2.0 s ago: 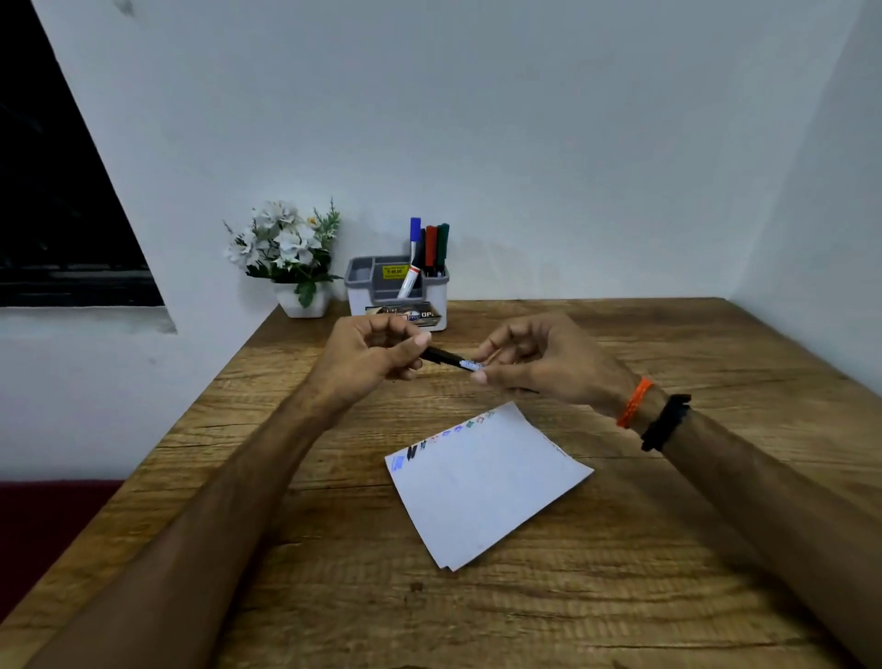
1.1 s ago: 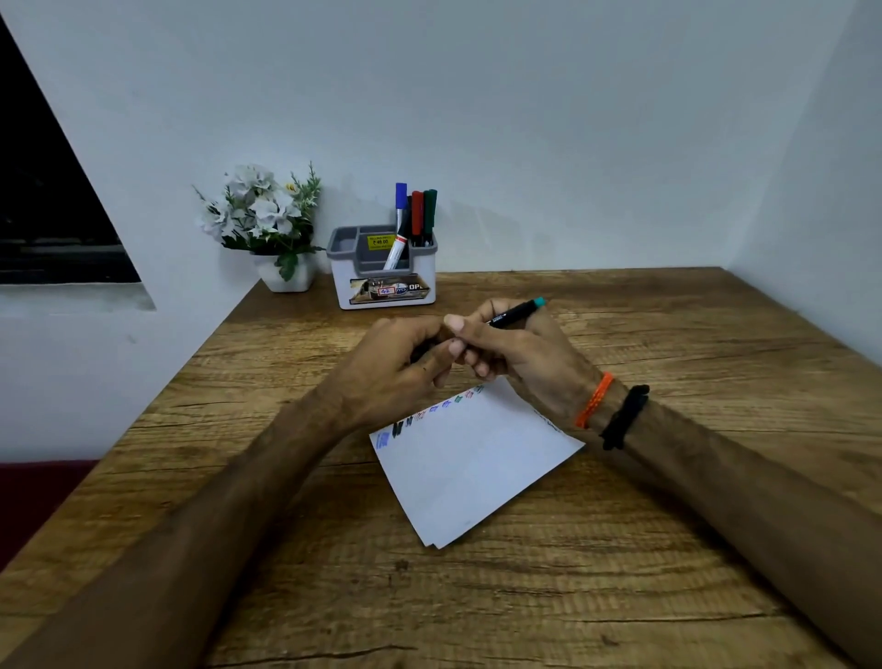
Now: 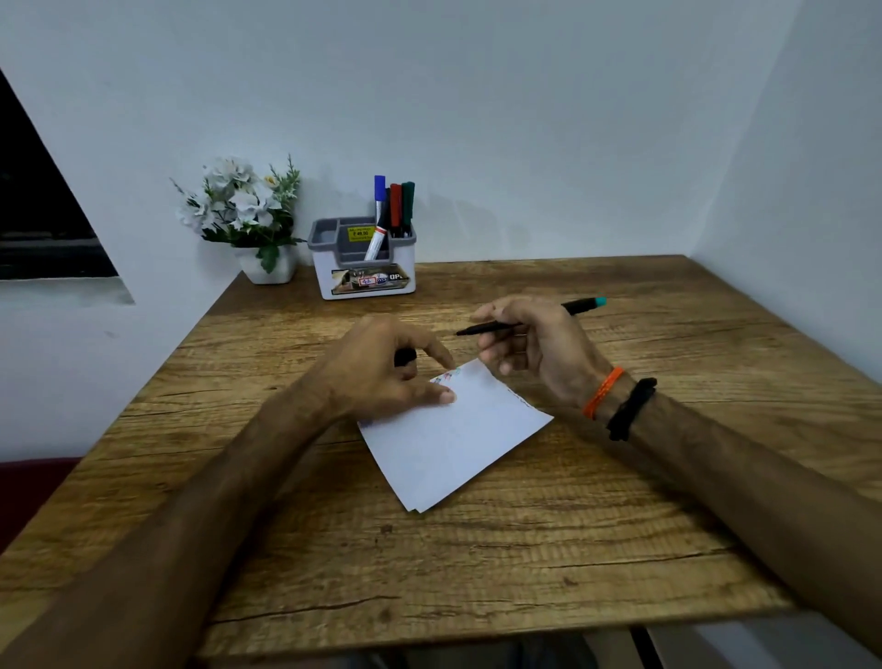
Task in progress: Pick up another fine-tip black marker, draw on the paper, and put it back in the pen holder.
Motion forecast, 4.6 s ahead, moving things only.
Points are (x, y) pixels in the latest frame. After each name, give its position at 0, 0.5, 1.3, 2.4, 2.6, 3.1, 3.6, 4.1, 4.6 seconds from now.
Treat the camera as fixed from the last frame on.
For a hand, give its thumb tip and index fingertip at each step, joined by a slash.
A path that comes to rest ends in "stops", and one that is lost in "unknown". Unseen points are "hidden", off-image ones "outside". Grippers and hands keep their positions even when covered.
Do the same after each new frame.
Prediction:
black fine-tip marker with teal end: (532, 317) (527, 344) (529, 350) (531, 351) (532, 351) (527, 351) (526, 351) (535, 343) (538, 326)
black marker cap: (404, 356) (408, 380) (408, 382) (408, 382) (408, 381) (408, 382) (408, 381) (408, 381) (393, 338)
left hand: (459, 392)/(457, 361) (465, 399)/(463, 367) (464, 398)/(464, 367) (466, 401)/(466, 369) (465, 402)/(465, 369) (465, 402)/(465, 368) (465, 400)/(465, 367) (463, 399)/(463, 366) (441, 343)/(429, 330)
right hand: (496, 314)/(474, 321) (481, 348)/(478, 360) (484, 358)/(479, 364) (488, 358)/(483, 367) (487, 359)/(484, 367) (483, 357)/(478, 365) (483, 357)/(476, 363) (488, 347)/(481, 356) (491, 327)/(491, 328)

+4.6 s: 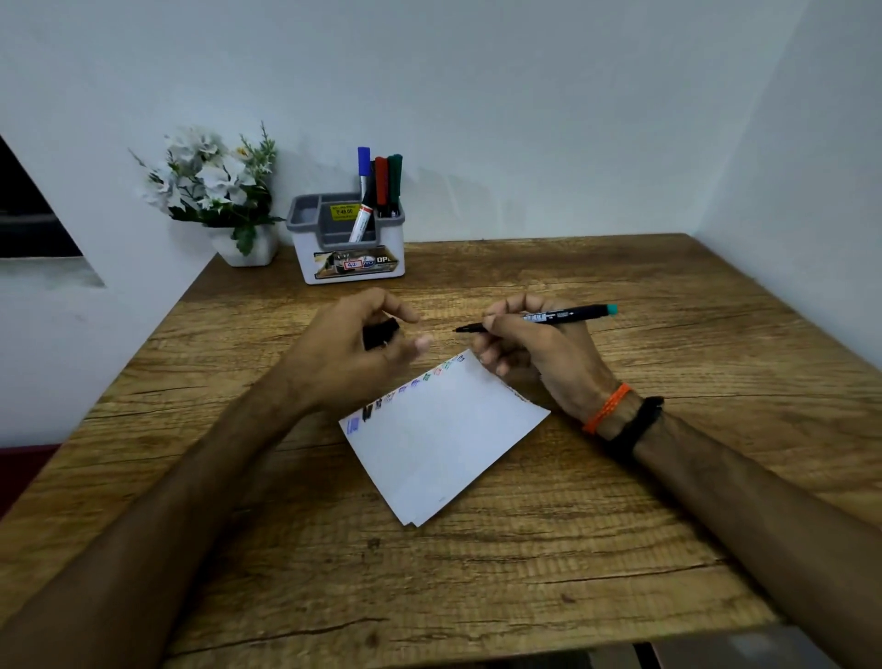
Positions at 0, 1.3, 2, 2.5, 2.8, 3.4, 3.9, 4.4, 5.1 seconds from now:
black fine-tip marker with teal end: (536, 319) (449, 325) (444, 316) (436, 289) (431, 288) (406, 198) (391, 144) (387, 190) (387, 192)
black marker cap: (379, 332) (388, 326) (388, 314) (428, 229) (431, 227) (409, 145) (393, 96) (384, 161) (387, 173)
left hand: (431, 338)/(418, 322) (416, 327)/(424, 318) (412, 316)/(414, 302) (437, 267)/(393, 223) (423, 278)/(386, 248) (381, 317)/(355, 306) stops
right hand: (485, 319)/(485, 320) (477, 317)/(466, 320) (466, 314)/(468, 323) (432, 304)/(435, 177) (425, 291)/(424, 187) (405, 204)/(408, 108) (385, 155)/(394, 63) (382, 199)/(381, 137) (411, 210)/(402, 155)

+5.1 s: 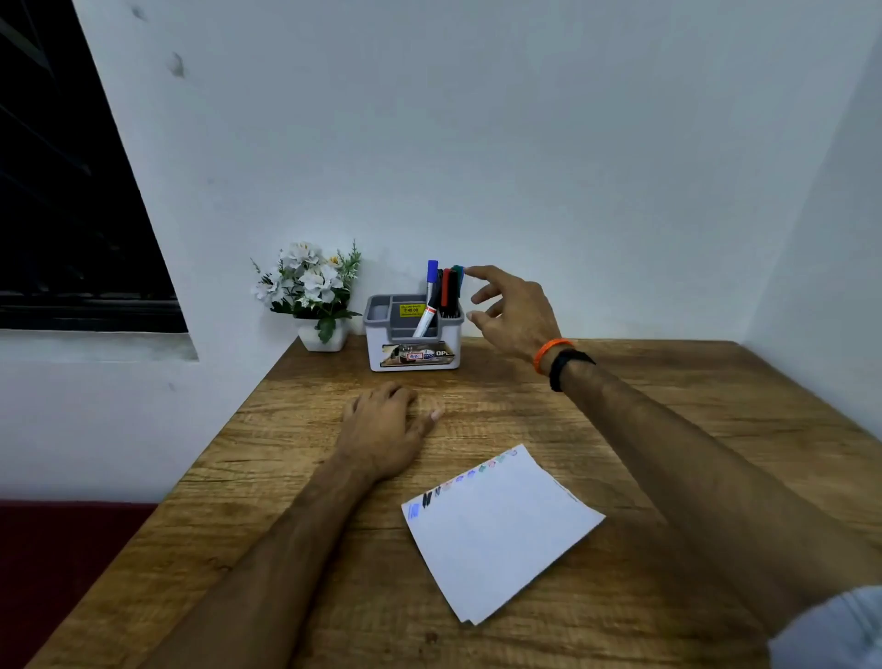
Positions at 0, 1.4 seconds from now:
white paper with colored scribbles: (498, 528) (491, 421)
left hand: (438, 406)/(416, 391) (410, 410)/(413, 399)
right hand: (472, 314)/(467, 270) (500, 405)/(524, 407)

